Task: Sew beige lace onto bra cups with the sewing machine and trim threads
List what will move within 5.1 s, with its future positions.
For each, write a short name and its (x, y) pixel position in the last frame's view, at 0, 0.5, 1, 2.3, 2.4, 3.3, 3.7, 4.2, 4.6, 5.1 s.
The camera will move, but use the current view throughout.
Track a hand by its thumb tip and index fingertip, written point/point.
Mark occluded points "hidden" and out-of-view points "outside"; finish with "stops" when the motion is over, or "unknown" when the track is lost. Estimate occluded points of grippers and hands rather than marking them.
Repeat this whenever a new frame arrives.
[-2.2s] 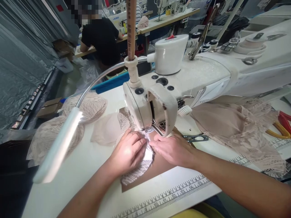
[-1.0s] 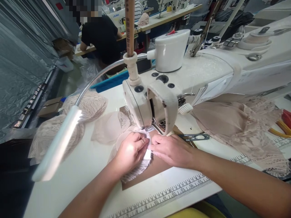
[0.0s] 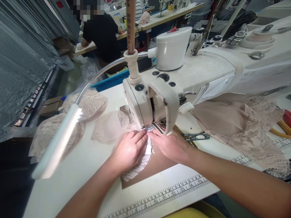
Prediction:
beige lace bra cup: (134, 153) (134, 149) (133, 143) (130, 135) stops
left hand: (145, 145)/(150, 136) (143, 142)/(147, 135) (143, 141)/(144, 133) (147, 148)/(147, 135) (146, 150)/(147, 136) (143, 145)/(141, 149) (145, 150)/(148, 149) (147, 150)/(146, 149) (145, 148)/(147, 143) (146, 145)/(148, 136)
right hand: (158, 139)/(150, 136) (158, 137)/(148, 134) (159, 137)/(148, 134) (159, 142)/(151, 140) (159, 143)/(151, 142) (158, 147)/(150, 146) (155, 155)/(152, 153) (157, 152)/(153, 152) (158, 148)/(152, 149) (159, 148)/(154, 150)

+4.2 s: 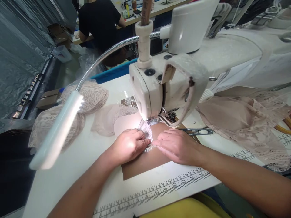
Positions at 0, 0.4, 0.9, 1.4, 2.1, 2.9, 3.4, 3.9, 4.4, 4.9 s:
beige lace bra cup: (131, 127) (131, 125) (133, 126) (131, 123) (129, 126) (138, 140) (138, 140) (135, 135) (134, 138) (137, 137)
left hand: (149, 143)/(148, 143) (147, 142)/(149, 137) (148, 138)/(151, 130) (144, 136)/(150, 129) (143, 133)/(144, 124) (149, 142)/(151, 129) (148, 153)/(153, 134) (141, 133)/(134, 142) (139, 132)/(134, 140) (145, 147)/(144, 150)
right hand: (160, 145)/(155, 146) (160, 142)/(154, 142) (162, 142)/(156, 143) (162, 135)/(152, 132) (159, 132)/(151, 130) (158, 135)/(153, 134) (159, 134)/(151, 132) (160, 134)/(150, 131) (153, 137)/(155, 138) (160, 143)/(165, 149)

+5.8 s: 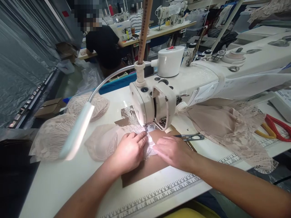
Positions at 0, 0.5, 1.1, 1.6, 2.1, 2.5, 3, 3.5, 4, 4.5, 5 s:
beige lace bra cup: (136, 140) (132, 136) (129, 132) (121, 129) (136, 162) (136, 162) (142, 178) (143, 184) (146, 185) (147, 187) (147, 188)
black metal thread snips: (191, 137) (191, 137) (191, 137) (191, 137) (182, 139) (179, 136) (153, 148) (149, 149) (152, 151) (152, 147) (151, 152)
left hand: (142, 147)/(148, 137) (139, 146)/(148, 137) (135, 137)/(143, 130) (134, 136)/(137, 133) (133, 148)/(134, 133) (134, 145)/(132, 142) (143, 155)/(144, 158) (147, 158)/(132, 164) (145, 157)/(140, 163) (147, 158)/(147, 161) (148, 159)/(141, 164)
right hand: (156, 147)/(160, 153) (155, 146)/(154, 147) (150, 145)/(147, 139) (153, 145)/(147, 139) (189, 141)/(183, 141) (188, 139)/(175, 133) (151, 150)/(142, 146) (145, 151)/(142, 152) (148, 151)/(153, 156) (146, 146)/(146, 147) (147, 156)/(145, 155)

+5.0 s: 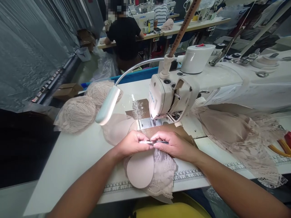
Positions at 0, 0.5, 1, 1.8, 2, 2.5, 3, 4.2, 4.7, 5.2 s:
beige lace bra cup: (149, 169) (151, 169) (152, 170) (154, 166) (156, 168) (155, 173) (155, 173) (181, 176) stops
beige lace bra cup: (119, 128) (119, 128) (119, 128) (119, 128) (119, 128) (119, 128) (119, 128) (133, 152) (134, 156) (135, 156)
black metal thread snips: (157, 142) (158, 141) (158, 142) (162, 139) (162, 144) (162, 142) (160, 143) (152, 136) stops
left hand: (154, 147)/(146, 150) (151, 147)/(146, 149) (153, 148)/(150, 150) (139, 140)/(138, 140) (148, 154)/(147, 150) (153, 145)/(152, 148) (155, 147)/(151, 153) (133, 129)/(129, 138) (132, 135)/(135, 138) (131, 138)/(129, 139)
right hand: (154, 144)/(151, 143) (155, 142)/(153, 142) (152, 145)/(150, 138) (155, 141)/(154, 144) (155, 146)/(153, 148) (158, 144)/(154, 142) (156, 140)/(154, 142) (144, 140)/(141, 140) (146, 140)/(146, 144) (147, 141)/(151, 148)

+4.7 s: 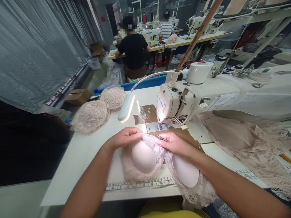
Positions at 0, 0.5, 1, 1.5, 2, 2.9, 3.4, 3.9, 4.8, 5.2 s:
beige lace bra cup: (143, 157) (143, 157) (151, 159) (149, 157) (149, 156) (151, 158) (154, 162) (158, 147) (162, 137) (163, 133)
black metal thread snips: (161, 138) (161, 139) (163, 138) (162, 141) (160, 140) (160, 142) (162, 142) (172, 145) (167, 145) (167, 143)
left hand: (142, 136)/(144, 139) (141, 138)/(139, 139) (152, 142)/(150, 142) (150, 141)/(146, 143) (153, 141)/(153, 142) (156, 144)/(152, 145) (158, 143)/(155, 146) (149, 129)/(146, 131) (159, 139)/(161, 130) (157, 136)/(160, 128)
right hand: (155, 141)/(154, 146) (155, 143)/(159, 149) (155, 140)/(161, 144) (157, 143)/(162, 147) (160, 138)/(152, 136) (157, 143)/(155, 142) (156, 144)/(161, 142) (169, 145)/(179, 150) (171, 144)/(164, 139) (173, 143)/(164, 136)

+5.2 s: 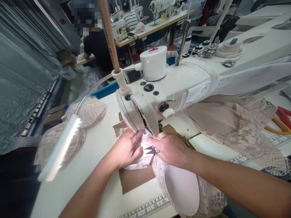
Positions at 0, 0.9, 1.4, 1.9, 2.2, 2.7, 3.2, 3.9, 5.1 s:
beige lace bra cup: (137, 152) (133, 148) (132, 145) (132, 145) (131, 143) (129, 142) (129, 141) (128, 141) (125, 143)
black metal thread snips: (153, 151) (154, 153) (153, 151) (154, 151) (154, 152) (153, 150) (153, 153) (153, 147) (159, 141)
left hand: (140, 147)/(142, 135) (141, 150)/(146, 140) (142, 147)/(146, 138) (142, 146)/(146, 139) (141, 146)/(147, 139) (139, 145)/(144, 138) (143, 156)/(149, 151) (144, 155)/(148, 148) (141, 158)/(146, 150)
right hand: (159, 149)/(148, 143) (160, 149)/(150, 145) (158, 148)/(148, 141) (159, 147)/(149, 142) (159, 148)/(148, 143) (160, 147)/(149, 142) (159, 148)/(150, 146) (159, 144)/(149, 139) (156, 140)/(151, 138)

